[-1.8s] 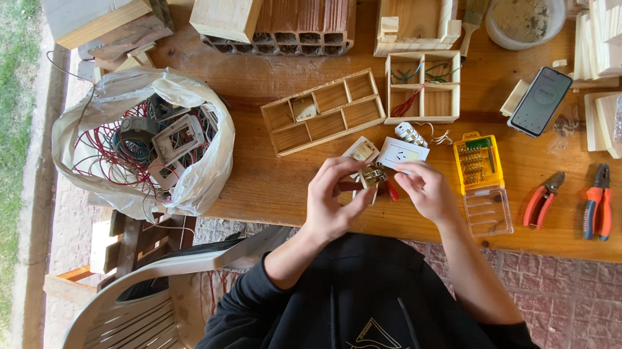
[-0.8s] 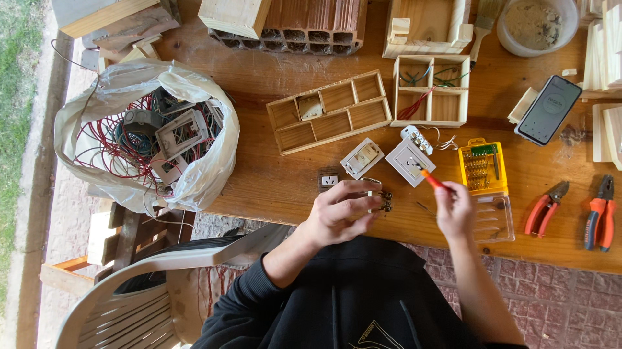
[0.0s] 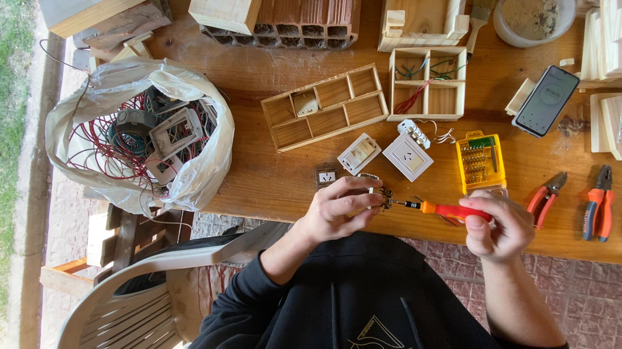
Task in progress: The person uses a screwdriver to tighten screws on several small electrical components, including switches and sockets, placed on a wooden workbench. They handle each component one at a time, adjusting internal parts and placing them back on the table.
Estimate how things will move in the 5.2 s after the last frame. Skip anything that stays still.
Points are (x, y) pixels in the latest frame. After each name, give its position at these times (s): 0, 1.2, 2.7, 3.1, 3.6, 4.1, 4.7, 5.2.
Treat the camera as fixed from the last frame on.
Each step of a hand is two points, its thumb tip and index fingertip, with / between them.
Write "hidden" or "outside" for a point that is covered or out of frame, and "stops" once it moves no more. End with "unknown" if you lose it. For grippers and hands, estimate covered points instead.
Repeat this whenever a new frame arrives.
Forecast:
red and orange screwdriver: (442, 209) (443, 207) (435, 207) (435, 205) (435, 196) (436, 197) (434, 189) (433, 189)
left hand: (376, 210)/(379, 200) (378, 209)/(378, 199) (384, 201)/(385, 190) (385, 199)/(385, 191) (384, 198)/(386, 188) (386, 196)/(388, 189) stops
right hand: (474, 218)/(468, 202) (476, 215)/(469, 200) (465, 217)/(463, 201) (464, 215)/(463, 198) (474, 205)/(464, 181) (484, 195)/(471, 191) (481, 192)/(472, 180) (485, 193)/(481, 178)

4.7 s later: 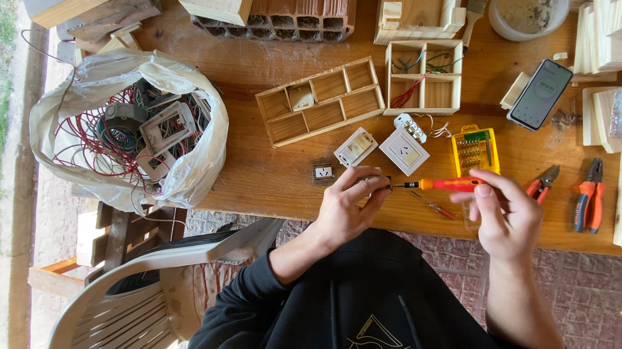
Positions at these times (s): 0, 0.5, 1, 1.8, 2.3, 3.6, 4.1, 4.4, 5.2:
red and orange screwdriver: (438, 184) (437, 184) (438, 186) (434, 195) (436, 190) (436, 182) (430, 181) (419, 180) (425, 183)
left hand: (386, 188)/(387, 182) (384, 187)/(386, 179) (384, 189)/(385, 182) (379, 191)/(380, 185) (381, 191)/(383, 185) (386, 188)/(390, 179) (383, 173)/(387, 168) stops
right hand: (480, 186)/(471, 175) (484, 188)/(480, 173) (492, 196)/(481, 178) (473, 193)/(467, 205) (469, 200)/(487, 185) (461, 174)/(459, 158) (424, 183)/(423, 180) (426, 179)/(424, 190) (417, 188)/(421, 177)

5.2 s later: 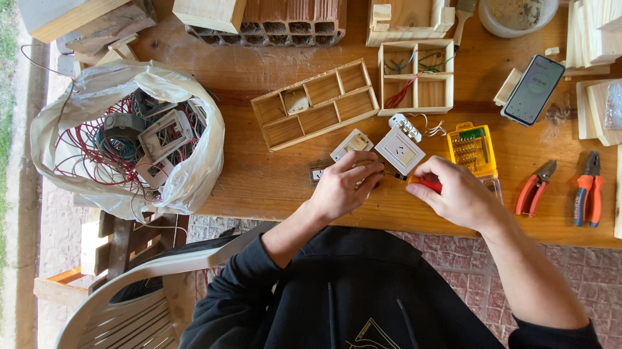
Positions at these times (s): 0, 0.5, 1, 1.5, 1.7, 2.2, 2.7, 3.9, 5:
red and orange screwdriver: (419, 181) (419, 180) (426, 171) (432, 168) (426, 173) (433, 183) (439, 182) (445, 176) (452, 173)
small socket mechanism with brass terminals: hidden hidden (372, 173) (356, 172) (352, 175) (364, 180) (373, 191) (379, 194) (368, 183)
left hand: (378, 175)/(383, 168) (377, 175)/(382, 168) (375, 179)/(372, 160) (353, 159)/(367, 177) (355, 163)/(364, 181) (357, 168)/(369, 170) (378, 204)/(370, 188) (388, 208)/(381, 184) (369, 200)/(366, 172)
right hand: (411, 187)/(415, 176) (408, 183)/(408, 172) (425, 175)/(420, 157) (433, 176)/(447, 169) (428, 180)/(439, 175) (449, 180)/(456, 165) (456, 182)/(470, 166) (465, 173)/(475, 168) (469, 169)/(483, 164)

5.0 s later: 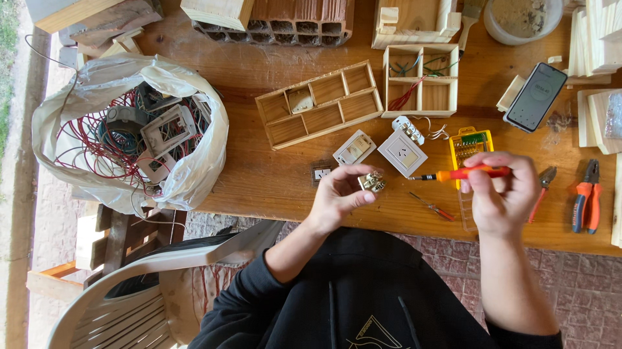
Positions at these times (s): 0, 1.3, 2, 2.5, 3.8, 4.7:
red and orange screwdriver: (457, 174) (409, 192) stops
small socket mechanism with brass terminals: (372, 182) (343, 177) (360, 178) (335, 175) (321, 178) (314, 169)
cream rounded socket cover: hidden (360, 181) (374, 175) (362, 173) (364, 176) (357, 173)
left hand: (373, 199)/(371, 171) (332, 170)/(340, 167) (364, 166)/(357, 165) (334, 165)/(336, 170) (312, 171)/(321, 172) (305, 159)/(312, 161)
right hand: (474, 171)/(488, 166) (353, 191)/(365, 168) (378, 188)/(378, 156) (360, 180)/(366, 160) (336, 133)/(334, 129) (347, 181)/(368, 161)

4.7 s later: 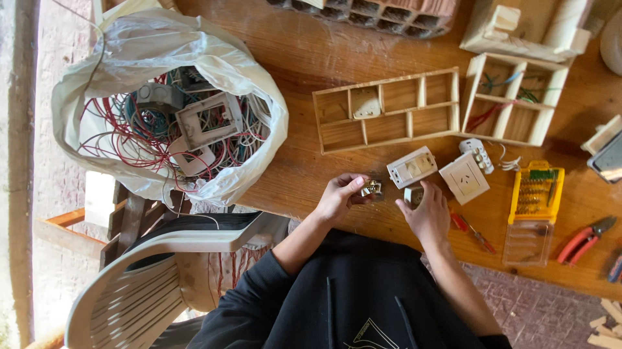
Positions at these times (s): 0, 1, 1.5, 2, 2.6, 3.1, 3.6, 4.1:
small socket mechanism with brass terminals: (370, 189) (428, 205) hidden hidden (394, 193) (353, 181) (341, 167) (341, 159)
cream rounded socket cover: (413, 197) (439, 206) (441, 206) (453, 205) (398, 199) (353, 184) (339, 168) (339, 159)
left hand: (363, 178)/(368, 178) (439, 204)/(422, 193) (439, 200)/(422, 191) (438, 216)/(438, 200) (382, 193)/(383, 174) (344, 186)/(345, 170) (330, 170)/(332, 157) (329, 161)/(332, 148)
right hand: (398, 201)/(424, 182) (445, 207)/(447, 180) (438, 208)/(448, 180) (440, 210)/(452, 180) (405, 212)/(411, 179) (370, 125)/(367, 124) (352, 113)/(353, 117) (341, 119)/(340, 120)

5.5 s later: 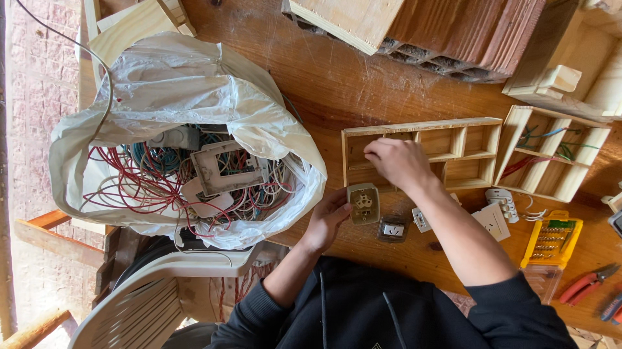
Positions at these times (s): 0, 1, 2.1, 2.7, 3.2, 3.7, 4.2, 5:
red and orange screwdriver: (474, 261) (474, 261) (474, 261) (472, 254) (471, 248) (521, 300) (524, 324) (529, 323)
small socket mechanism with brass terminals: (363, 203) (361, 202) (399, 234) (406, 243) (436, 251) (458, 255) (464, 258) (470, 266)
cream rounded socket cover: (363, 205) (361, 205) (397, 237) (405, 246) (436, 255) (457, 258) (462, 261) (469, 265)
left hand: (351, 203)/(353, 185) (348, 205)/(351, 188) (389, 237)/(386, 214) (396, 249)/(398, 224) (425, 257)/(425, 233) (448, 260)/(448, 238) (456, 264)/(454, 240) (464, 269)/(461, 244)
right hand: (369, 157)/(367, 157) (364, 151)/(360, 150) (409, 246)/(401, 248) (486, 251)/(485, 249) (464, 254)/(474, 245) (513, 296)/(519, 290) (510, 312)/(520, 312) (524, 329)/(540, 323)

